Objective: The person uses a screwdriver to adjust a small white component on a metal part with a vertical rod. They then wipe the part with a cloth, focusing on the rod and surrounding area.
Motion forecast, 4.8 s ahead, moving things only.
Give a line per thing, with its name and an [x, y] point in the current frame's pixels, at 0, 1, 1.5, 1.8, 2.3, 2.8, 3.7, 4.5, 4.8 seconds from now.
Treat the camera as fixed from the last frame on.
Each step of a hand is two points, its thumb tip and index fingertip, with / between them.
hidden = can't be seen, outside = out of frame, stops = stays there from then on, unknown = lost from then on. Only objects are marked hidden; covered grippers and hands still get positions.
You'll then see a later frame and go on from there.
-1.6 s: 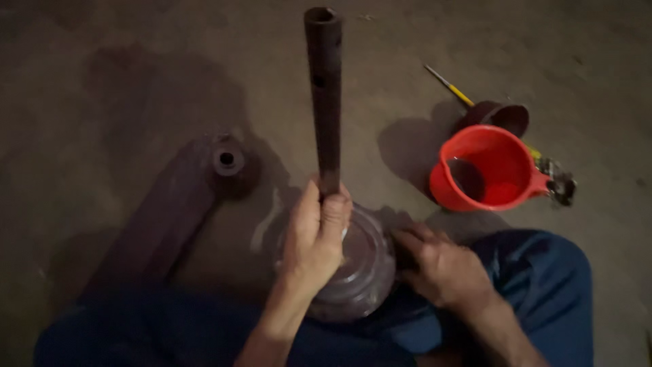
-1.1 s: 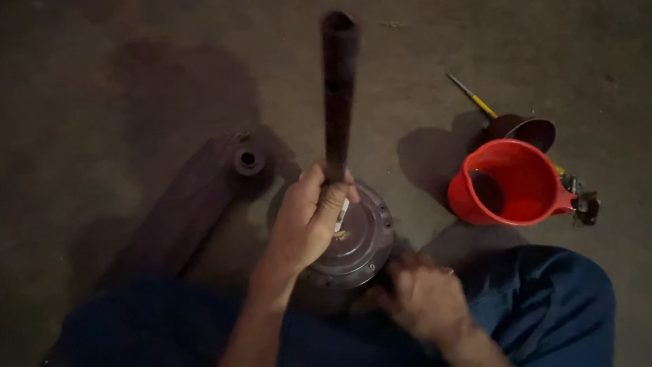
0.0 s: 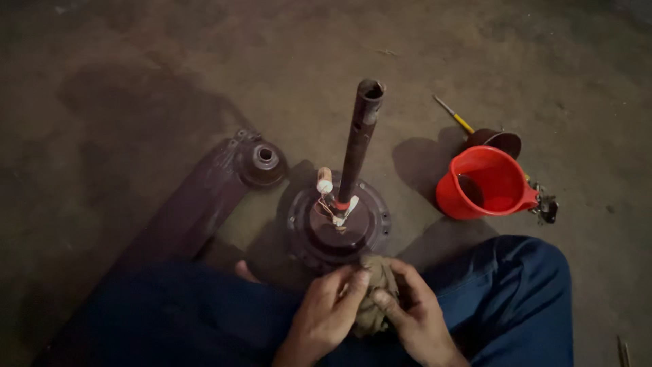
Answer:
dark ceiling fan motor with rod: [339, 218] [339, 218] [338, 222] [346, 214] [349, 199] [334, 213] [339, 197] [332, 217] [330, 223]
olive-grey cloth rag: [374, 294] [396, 299] [404, 265] [409, 245] stops
small white cylindrical capacitor: [324, 180] [324, 180] [339, 170] [350, 188] [361, 186] [349, 193] [352, 198] [348, 203] [347, 194]
left hand: [366, 276]/[367, 277] [318, 245]/[318, 240] [321, 184]/[323, 180] [346, 204]/[347, 197] [344, 191]/[347, 197] [339, 187]/[345, 202] [342, 195]/[344, 194] [317, 175]/[343, 199] [311, 173]/[341, 196]
right hand: [374, 293]/[375, 262] [404, 265]/[418, 255] [391, 219]/[398, 200] [353, 217]/[350, 191] [346, 222]/[358, 205] [339, 226]/[351, 225] [344, 227]/[356, 211] [342, 237]/[350, 220] [345, 231]/[352, 210]

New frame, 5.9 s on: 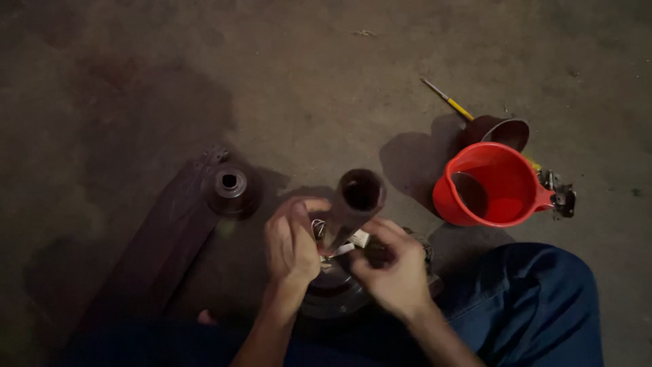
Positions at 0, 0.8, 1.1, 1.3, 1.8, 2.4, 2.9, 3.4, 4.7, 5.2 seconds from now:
small white cylindrical capacitor: [358, 239] [360, 213] [351, 222] [350, 220] [348, 226] [346, 226] [356, 237] [357, 244] [338, 248] [335, 255]
left hand: [297, 206]/[325, 210] [329, 206]/[340, 199] [298, 191]/[316, 190] [298, 196]/[329, 200] [299, 197]/[339, 215] [311, 258]/[308, 228] [350, 253]/[315, 228] [343, 250]/[318, 248] [330, 257]/[311, 244] [294, 236]/[297, 237]
right hand: [359, 250]/[358, 226] [372, 211]/[374, 206] [360, 218]/[366, 222] [358, 223]/[356, 219] [348, 246]/[357, 232] [347, 240]/[361, 236] [356, 249]/[362, 230] [358, 253]/[368, 231] [346, 255]/[354, 233] [333, 265]/[335, 227]

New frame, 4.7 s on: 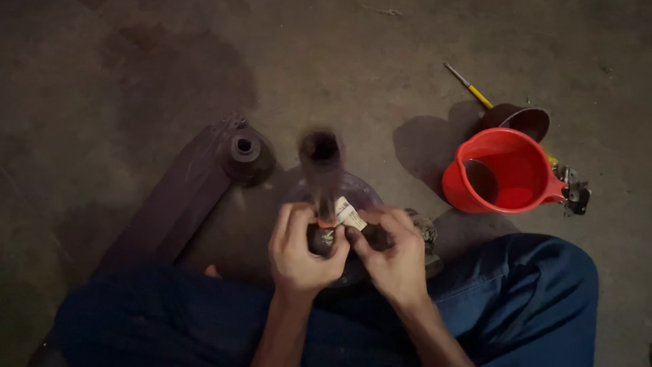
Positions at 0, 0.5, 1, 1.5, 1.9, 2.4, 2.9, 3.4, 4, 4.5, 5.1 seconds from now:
dark ceiling fan motor with rod: [328, 229] [329, 233] [328, 235] [329, 232] [333, 233] [332, 234] [330, 235] [334, 240] stops
olive-grey cloth rag: [425, 236] [425, 236] [425, 236] [425, 236] [425, 236] [415, 242] [373, 195] [365, 209] [332, 194] [373, 218] [382, 232]
small white cylindrical capacitor: [348, 215] [348, 221] [354, 216] [356, 207] [347, 231] stops
left hand: [337, 230]/[320, 215] [303, 209]/[306, 211] [321, 207]/[325, 203] [322, 205]/[327, 198] [307, 192]/[315, 183] [346, 248]/[312, 226] [286, 207]/[277, 200] [283, 202]/[286, 202] [302, 186]/[300, 188] [302, 185]/[302, 187] [304, 183]/[304, 181]
right hand: [352, 231]/[362, 210] [340, 238]/[344, 203] [338, 245]/[341, 207] [337, 240]/[347, 222] [373, 238]/[385, 210] [418, 228]/[416, 205] [359, 172]/[362, 156] [352, 198]/[343, 186] [339, 192]/[313, 191] [381, 215]/[358, 204] [383, 211]/[368, 200]

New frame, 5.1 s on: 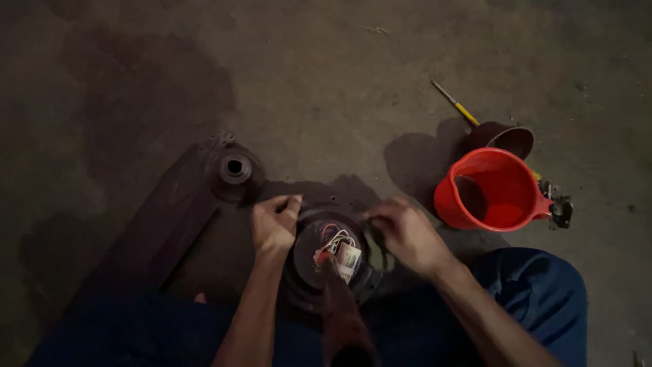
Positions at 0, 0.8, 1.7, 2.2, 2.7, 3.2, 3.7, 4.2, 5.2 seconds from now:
olive-grey cloth rag: [378, 245] [384, 249] [374, 218] [391, 250] [347, 196] [386, 248] [383, 248] [368, 217] [378, 240]
left hand: [298, 195]/[297, 194] [298, 196]/[297, 194] [303, 199]/[299, 194] [303, 201]/[302, 193] [306, 202]/[304, 196] [297, 199]/[295, 198] [297, 200]/[295, 201] [289, 205]/[288, 206] [295, 200]/[292, 207]
right hand: [376, 223]/[362, 212] [382, 238]/[373, 219] [363, 214]/[352, 201] [385, 241]/[373, 229] [343, 202]/[342, 187] [373, 237]/[380, 228] [374, 243]/[377, 232] [360, 214]/[352, 202] [373, 242]/[366, 230]

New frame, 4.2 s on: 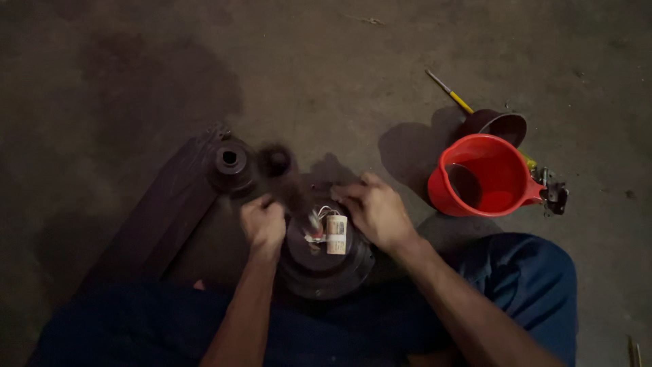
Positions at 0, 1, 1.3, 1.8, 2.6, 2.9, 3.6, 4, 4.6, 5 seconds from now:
dark ceiling fan motor with rod: [322, 241] [320, 237] [323, 241] [325, 240] [326, 240] [325, 239] [324, 239] [325, 234] [328, 227] [333, 240]
olive-grey cloth rag: [348, 202] [361, 226] [345, 205] [369, 251] [369, 220] [351, 202] [353, 207] [375, 222] [377, 241] [380, 223]
left hand: [282, 197]/[282, 198] [287, 191]/[285, 198] [288, 192]/[286, 199] [289, 190]/[288, 196] [292, 194]/[290, 200] [289, 191]/[293, 196] [289, 190]/[288, 195] [286, 192]/[286, 194] [280, 194]/[281, 201] [295, 189]/[285, 194]
right hand: [347, 202]/[340, 191] [361, 229]/[354, 218] [346, 202]/[337, 195] [370, 244]/[365, 231] [361, 205]/[357, 199] [352, 199]/[346, 192] [355, 201]/[350, 191] [372, 217]/[373, 208] [378, 234]/[379, 218] [353, 192]/[345, 183]

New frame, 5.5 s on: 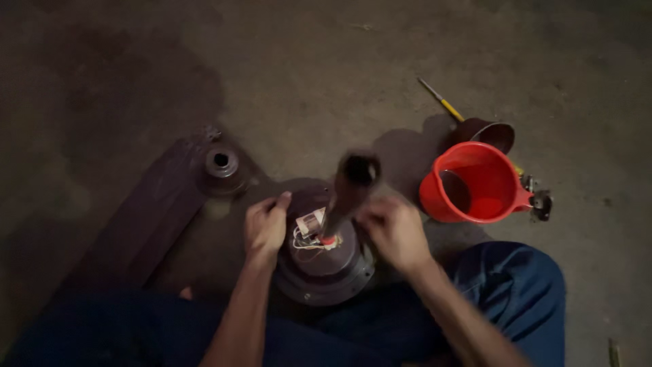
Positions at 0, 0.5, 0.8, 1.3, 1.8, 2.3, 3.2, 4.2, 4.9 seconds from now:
olive-grey cloth rag: [369, 229] [372, 231] [374, 232] [377, 233] [316, 197] [359, 211] [344, 202] [375, 240] [369, 233]
right hand: [357, 217]/[355, 208] [362, 228]/[364, 209] [348, 217]/[342, 201] [371, 222]/[368, 214] [330, 200]/[321, 194] [360, 210]/[355, 207] [351, 205]/[341, 191] [369, 236]/[371, 217] [368, 232]/[366, 221]

